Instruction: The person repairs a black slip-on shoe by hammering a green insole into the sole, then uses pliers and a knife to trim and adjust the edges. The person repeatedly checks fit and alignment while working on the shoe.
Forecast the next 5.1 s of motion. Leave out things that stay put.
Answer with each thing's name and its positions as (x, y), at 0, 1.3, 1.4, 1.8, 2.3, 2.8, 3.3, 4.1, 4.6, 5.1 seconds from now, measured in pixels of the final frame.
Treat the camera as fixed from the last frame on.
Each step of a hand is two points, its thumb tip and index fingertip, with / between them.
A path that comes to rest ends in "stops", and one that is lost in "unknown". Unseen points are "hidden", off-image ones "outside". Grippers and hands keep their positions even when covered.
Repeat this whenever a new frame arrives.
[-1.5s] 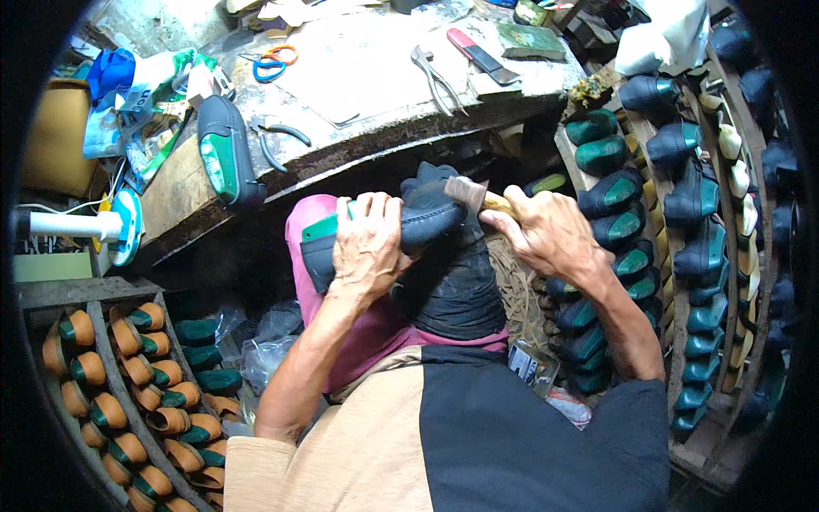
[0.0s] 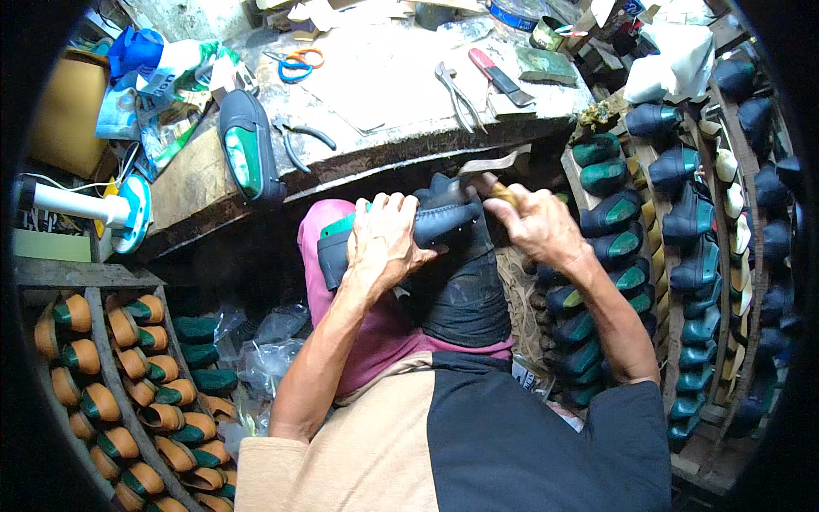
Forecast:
black slip-on shoe on green last: (403, 230) (375, 276) (371, 275) (376, 244) (395, 239) (395, 244) (377, 252) (441, 272) (422, 281) (431, 263)
wooden-handled cobbler's hammer: (496, 187) (451, 264) (432, 276) (457, 212) (446, 216) (435, 220) (448, 224) (512, 282) (499, 249) (488, 224)
left hand: (436, 250)/(411, 206) (347, 303)/(336, 262) (344, 297)/(331, 260) (334, 219)/(343, 208) (378, 185)/(380, 181) (370, 190)/(376, 189) (326, 221)/(343, 213) (453, 288)/(439, 249) (371, 339)/(359, 315) (455, 256)/(422, 207)
right hand: (490, 204)/(511, 204) (446, 284)/(438, 269) (422, 294)/(422, 281) (452, 225)/(444, 251) (448, 231)/(456, 224) (433, 237)/(449, 234) (438, 248)/(436, 251) (503, 291)/(504, 299) (505, 343)/(505, 349) (485, 238)/(493, 234)

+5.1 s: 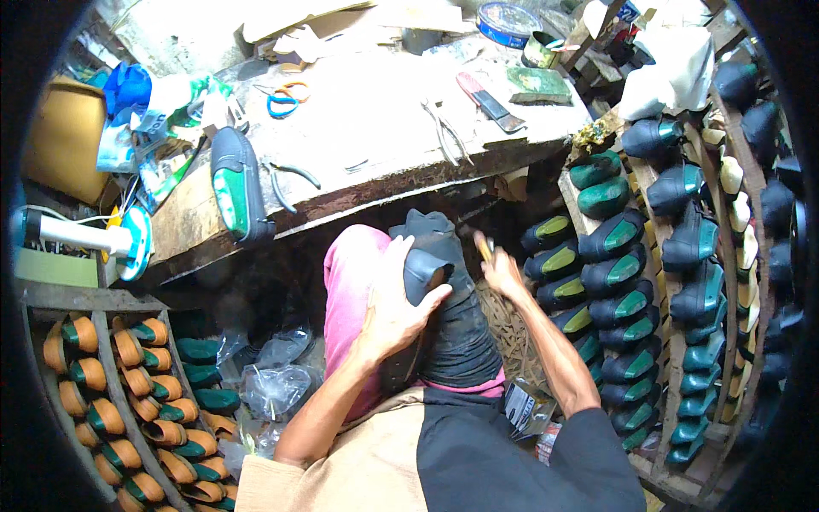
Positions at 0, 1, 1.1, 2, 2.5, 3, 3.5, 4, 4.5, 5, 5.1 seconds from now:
black slip-on shoe on green last: (417, 301) (398, 341) (395, 385) (400, 314) (404, 319) (401, 319) (384, 310) (392, 348) (390, 342) (411, 326) (416, 331)
steel lasting pliers: (445, 132) (445, 132) (442, 123) (421, 311) (430, 310) (431, 305) (448, 336) (457, 332) (447, 335) (460, 319) (438, 318)
left hand: (441, 293)/(407, 244) (400, 366)/(363, 278) (406, 415)/(346, 324) (396, 268)/(400, 243) (400, 286)/(404, 251) (397, 290)/(406, 255) (395, 296)/(372, 237) (409, 373)/(348, 293) (406, 372)/(350, 293) (426, 346)/(381, 262) (428, 348)/(386, 264)
right hand: (483, 266)/(492, 260) (455, 147)/(475, 133) (445, 145)/(469, 130) (426, 327)/(409, 335) (437, 329)/(419, 339) (430, 324)/(437, 352) (451, 346)/(458, 366) (458, 341)/(462, 366) (459, 349)/(447, 380) (462, 349)/(485, 368) (455, 339)/(490, 351)

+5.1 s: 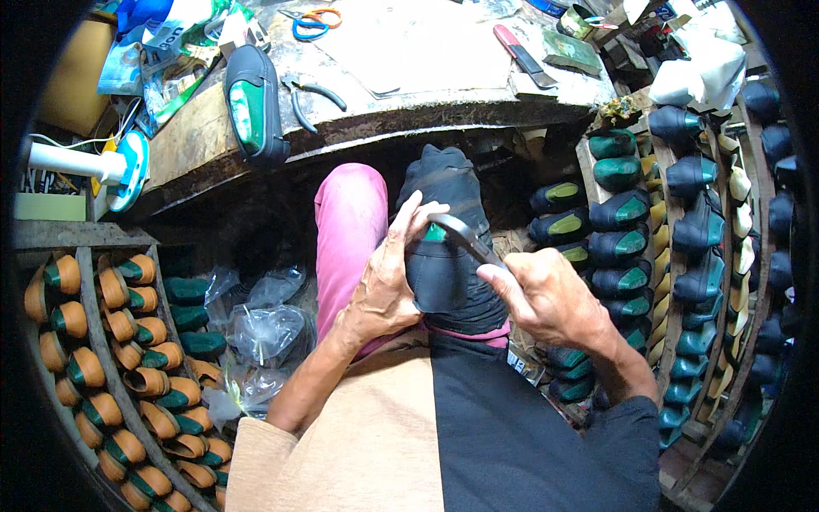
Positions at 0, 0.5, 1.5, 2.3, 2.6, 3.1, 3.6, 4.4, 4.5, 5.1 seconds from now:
black slip-on shoe on green last: (435, 269) (428, 272) (415, 278) (416, 286) (419, 276) (409, 264) (409, 264) (409, 273) (411, 260) (350, 237)
black slip-on shoe on green last: (255, 105) (255, 105) (255, 105) (255, 105) (255, 105) (255, 105) (253, 111) (478, 227) (477, 223) (484, 216)
steel lasting pliers: (476, 248) (463, 249) (458, 259) (467, 233) (489, 105) (480, 87) stops
left hand: (446, 288)/(416, 191) (441, 293)/(405, 193) (430, 307)/(385, 208) (426, 314)/(401, 223) (415, 314)/(396, 221) (278, 140)/(232, 136) (245, 141)/(254, 129) (411, 308)/(398, 211) (413, 277)/(398, 193) (347, 265)/(372, 183)
right hand: (487, 275)/(517, 294) (472, 278)/(504, 297) (463, 275)/(454, 321) (466, 240)/(463, 275) (489, 130)/(501, 133) (495, 115)/(508, 112) (519, 186)/(521, 182) (475, 271)/(511, 205) (473, 269)/(509, 208) (486, 245)/(479, 174)

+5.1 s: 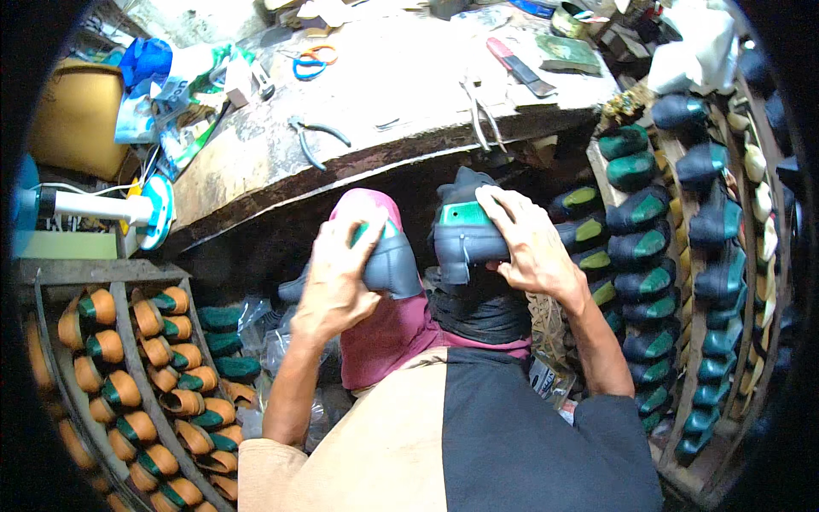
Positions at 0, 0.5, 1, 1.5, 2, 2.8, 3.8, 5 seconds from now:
black slip-on shoe on green last: (365, 266) (340, 272) (345, 270) (350, 271) (349, 269) (349, 272) (354, 269) (357, 265)
black slip-on shoe on green last: (493, 236) (486, 240) (482, 236) (479, 236) (479, 237) (480, 238) (477, 234) (231, 142)
left hand: (363, 292)/(379, 215) (426, 317)/(372, 219) (417, 283)/(377, 218) (420, 283)/(386, 218) (421, 286)/(392, 222) (420, 291)/(419, 242) (422, 274)/(400, 215) (418, 274)/(412, 221)
right hand: (499, 263)/(483, 195) (458, 298)/(478, 204) (440, 279)/(467, 207) (441, 280)/(460, 210) (443, 282)/(458, 214) (446, 282)/(458, 219) (441, 273)/(457, 205) (262, 191)/(232, 199)

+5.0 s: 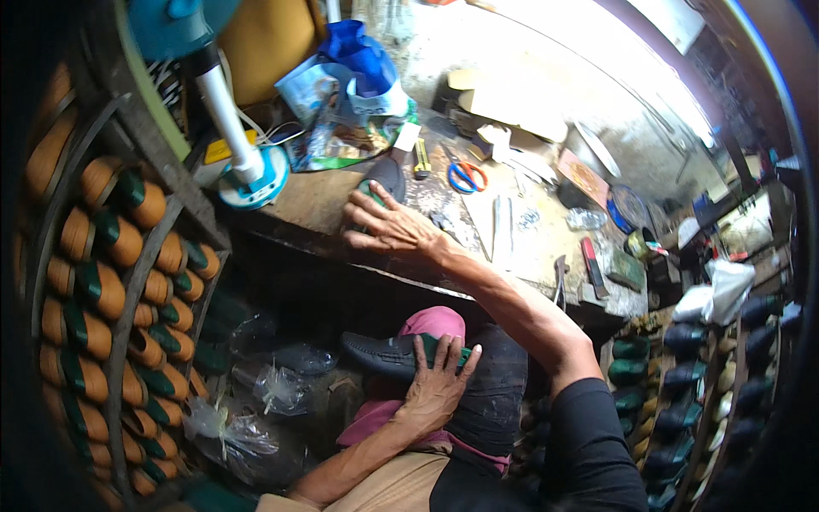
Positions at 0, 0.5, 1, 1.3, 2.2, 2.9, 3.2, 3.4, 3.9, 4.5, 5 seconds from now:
black slip-on shoe on green last: (407, 355) (417, 352) (455, 359) (455, 357) (461, 367) (459, 368) (457, 367) (455, 368) (458, 368) (458, 368) (464, 373)
black slip-on shoe on green last: (380, 192) (383, 213) stops
steel lasting pliers: (561, 282) (563, 281) (564, 281) (563, 260) (547, 379) (540, 378) (536, 377) (549, 388) (539, 385) (525, 395) (580, 327)
left hand: (454, 386)/(477, 347) (436, 376)/(458, 328) (492, 396)/(521, 352) (476, 392)/(511, 347) (478, 388)/(507, 342) (482, 384)/(506, 342) (477, 386)/(503, 342) (470, 389)/(503, 341) (476, 386)/(502, 341) (471, 389)/(506, 341) (452, 395)/(471, 326)
right hand: (374, 250)/(347, 236) (541, 258)/(555, 248) (565, 265)/(565, 270) (549, 260)/(548, 265) (528, 368)/(526, 373) (515, 378)/(516, 379) (513, 376)/(515, 377) (535, 384)/(532, 378) (526, 406)/(529, 404) (515, 410)/(515, 415) (556, 333)/(556, 335)

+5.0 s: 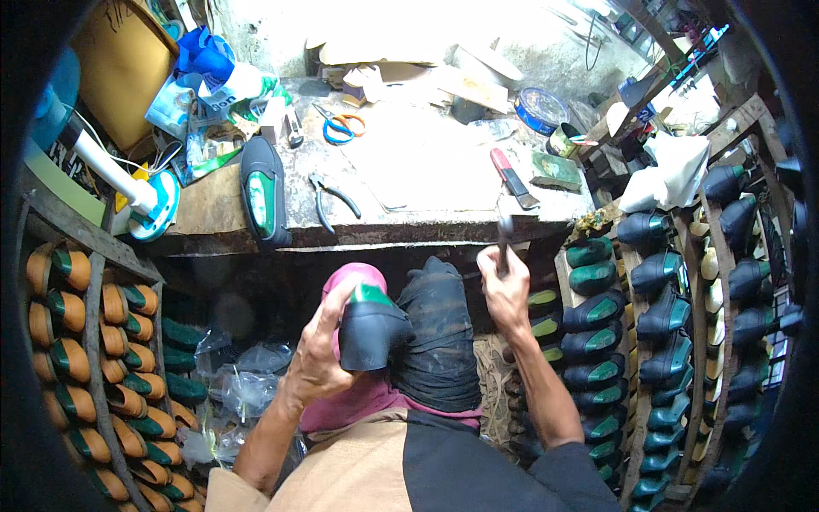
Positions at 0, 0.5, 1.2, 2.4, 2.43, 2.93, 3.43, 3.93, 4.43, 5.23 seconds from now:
black slip-on shoe on green last: (371, 329) (362, 343) (358, 353) (354, 364) (355, 364) (360, 360) (369, 357) (399, 361) (406, 364) (406, 372)
steel lasting pliers: (503, 246) (443, 175) (401, 325) (391, 336) (396, 337) (409, 356) (400, 370) (464, 359) (445, 364) (450, 366)
left hand: (371, 355)/(358, 278) (341, 373)/(348, 311) (346, 383)/(352, 315) (350, 397)/(343, 326) (349, 397)/(342, 326) (351, 387)/(344, 320) (354, 386)/(354, 316) (406, 388)/(388, 309) (410, 386)/(396, 309) (406, 393)/(406, 328)
right hand: (481, 259)/(482, 260) (444, 189)/(448, 178) (373, 345)/(375, 347) (376, 368)/(377, 371) (380, 370)/(380, 374) (394, 387)/(397, 396) (398, 401)/(398, 404) (455, 385)/(450, 384) (440, 397)/(442, 399) (442, 366)/(434, 372)

